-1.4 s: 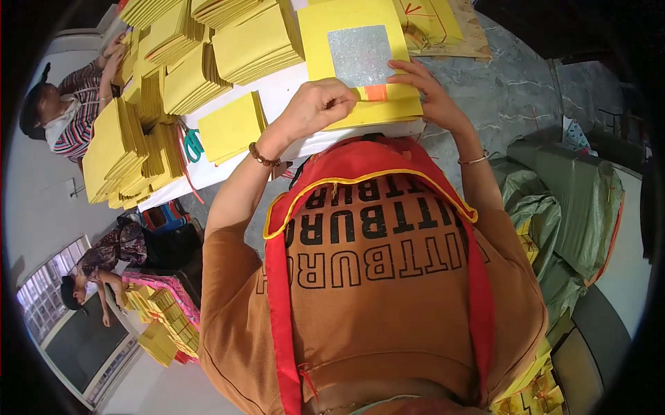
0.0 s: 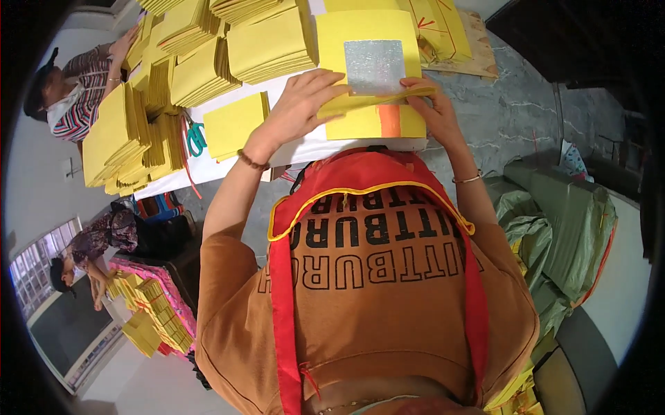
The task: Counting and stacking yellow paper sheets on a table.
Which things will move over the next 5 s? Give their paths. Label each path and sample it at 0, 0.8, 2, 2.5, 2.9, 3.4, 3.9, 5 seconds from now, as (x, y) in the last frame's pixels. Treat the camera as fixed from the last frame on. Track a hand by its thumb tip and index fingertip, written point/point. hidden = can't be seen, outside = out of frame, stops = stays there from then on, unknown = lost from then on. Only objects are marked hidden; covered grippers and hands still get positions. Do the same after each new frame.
small stack of folded yellow paper: (237, 127) (237, 127) (237, 127) (237, 127) (237, 127) (237, 127) (248, 125) (256, 124)
bunch of yellow sheets with silver foil: (371, 62) (368, 76) (366, 76) (367, 71) (352, 86) (235, 128) (242, 123) (250, 122)
left hand: (336, 117)/(351, 86) (329, 84)/(327, 92) (387, 131)/(388, 85) (382, 119)/(385, 85) (362, 104)/(371, 78) (241, 141)/(241, 118) (241, 133)/(214, 129) (245, 140)/(235, 123)
right hand: (408, 102)/(405, 86) (403, 100)/(402, 87) (403, 97)/(407, 76) (396, 136)/(397, 102) (447, 90)/(442, 64) (304, 143)/(292, 133) (275, 130)/(278, 105) (281, 125)/(278, 106)

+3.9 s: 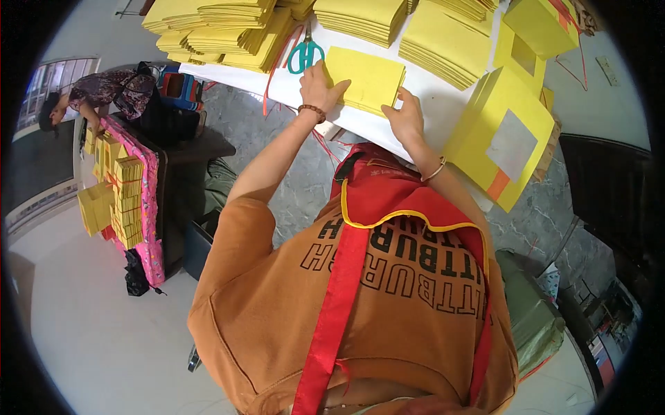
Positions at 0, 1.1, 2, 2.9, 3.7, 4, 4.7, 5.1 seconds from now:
small stack of folded yellow paper: (363, 83) (377, 89) (370, 73) stops
bunch of yellow sheets with silver foil: (363, 78) (377, 85) (370, 68) stops
left hand: (348, 83)/(323, 60) (349, 93)/(350, 71) (362, 74)/(363, 54) (395, 83)/(404, 69) (480, 169)/(479, 163) (481, 159)/(479, 155) (460, 139)/(483, 137) (466, 139)/(461, 134)
right hand: (384, 106)/(399, 88) (394, 107)/(402, 89) (385, 88)/(413, 70) (529, 169)/(531, 157) (519, 172)/(508, 172) (520, 176)/(509, 170) (513, 190)/(516, 179) (503, 188)/(506, 175)

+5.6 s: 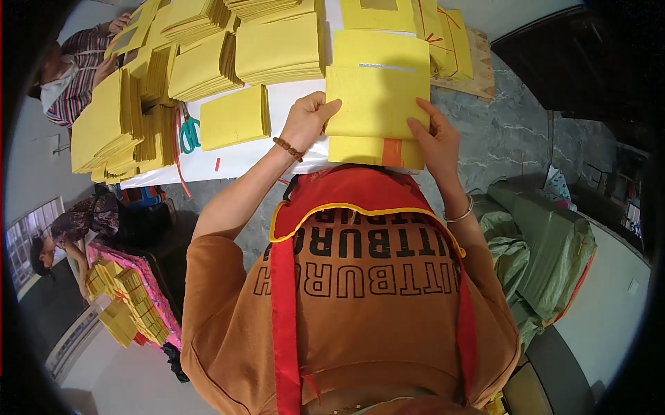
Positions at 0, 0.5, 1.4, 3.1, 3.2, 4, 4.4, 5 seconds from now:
bunch of yellow sheets with silver foil: (378, 102) (378, 101) (378, 101) (236, 118) (233, 118) stops
left hand: (339, 103)/(328, 119) (337, 96)/(330, 104) (385, 153)/(395, 114) (247, 138)/(242, 109) (247, 139)/(241, 109) (374, 152)/(373, 145) (369, 143)/(369, 141) (370, 136)/(369, 138)
right hand: (411, 122)/(416, 101) (413, 118)/(418, 100) (392, 166)/(393, 139) (426, 129)/(425, 119) (422, 129)/(422, 119) (421, 125)/(412, 123) (427, 121)/(412, 122) (418, 136)/(412, 127)

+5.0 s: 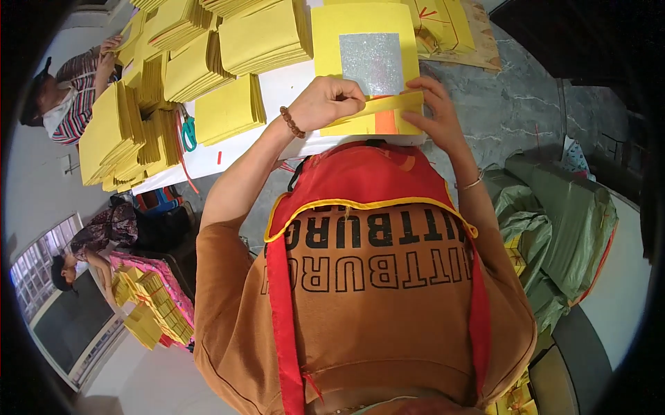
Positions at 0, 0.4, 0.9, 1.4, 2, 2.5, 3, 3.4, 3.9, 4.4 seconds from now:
bunch of yellow sheets with silver foil: (368, 60) (369, 59) (374, 81) (366, 73) (363, 72) (365, 75) (363, 71) (227, 110) (230, 109) (223, 107)
left hand: (361, 107)/(361, 110) (318, 99)/(343, 77) (327, 98)/(323, 100) (327, 79)/(330, 90) (377, 124)/(381, 82) (382, 135)/(383, 90) (377, 98)/(386, 76) (232, 126)/(238, 102) (252, 132)/(240, 106) (253, 118)/(246, 94)
right hand: (414, 103)/(408, 95) (407, 107)/(408, 95) (408, 106)/(403, 93) (400, 85)/(403, 64) (403, 82)/(406, 64) (391, 128)/(393, 100) (447, 93)/(433, 78) (445, 84)/(439, 75) (436, 90)/(431, 83) (417, 102)/(417, 96)

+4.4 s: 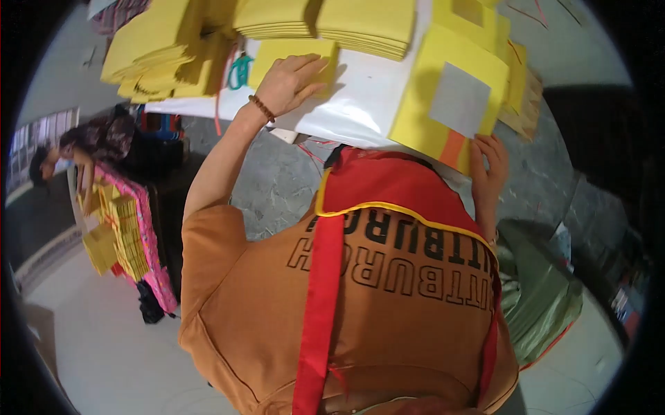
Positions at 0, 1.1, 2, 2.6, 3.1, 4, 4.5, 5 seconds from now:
bunch of yellow sheets with silver foil: (455, 98) (450, 92) (448, 111) (449, 94) (448, 92) (451, 92) (452, 91) (453, 86)
left hand: (319, 88)/(323, 62) (422, 133)/(420, 132) (397, 117)/(421, 115) (413, 80)/(404, 87) (414, 75)/(405, 86) (438, 147)/(461, 112) (441, 138)/(458, 110) (450, 116)/(464, 96)
right hand: (476, 146)/(477, 141) (483, 139)/(468, 135) (464, 153)/(467, 143) (473, 122)/(484, 105) (472, 116)/(481, 103) (473, 112)/(479, 101) (443, 150)/(456, 124) (514, 130)/(504, 115)

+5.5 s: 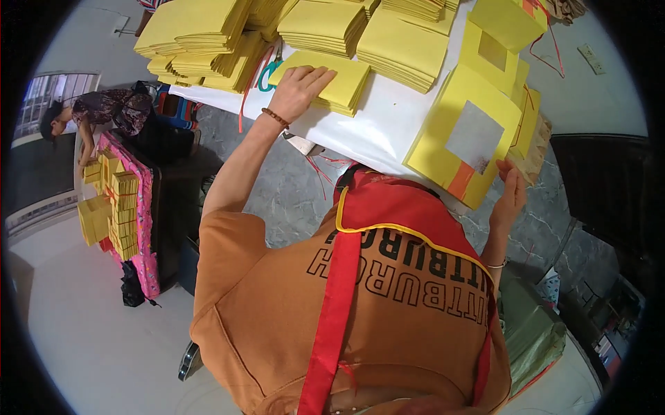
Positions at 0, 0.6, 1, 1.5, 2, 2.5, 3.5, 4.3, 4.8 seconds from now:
left hand: (314, 88)/(331, 72) (333, 111)/(333, 83) (339, 101)/(343, 79) (438, 181)/(449, 170) (446, 168)/(447, 165) (420, 150)/(442, 137) (431, 113)/(418, 120) (453, 175)/(474, 148) (441, 186)/(467, 153)
right hand: (516, 172)/(506, 159) (501, 173)/(496, 163) (483, 176)/(488, 169) (479, 171)/(481, 165) (482, 173)/(482, 164) (470, 178)/(474, 167) (481, 164)/(492, 146) (481, 158)/(489, 145) (452, 190)/(467, 169)

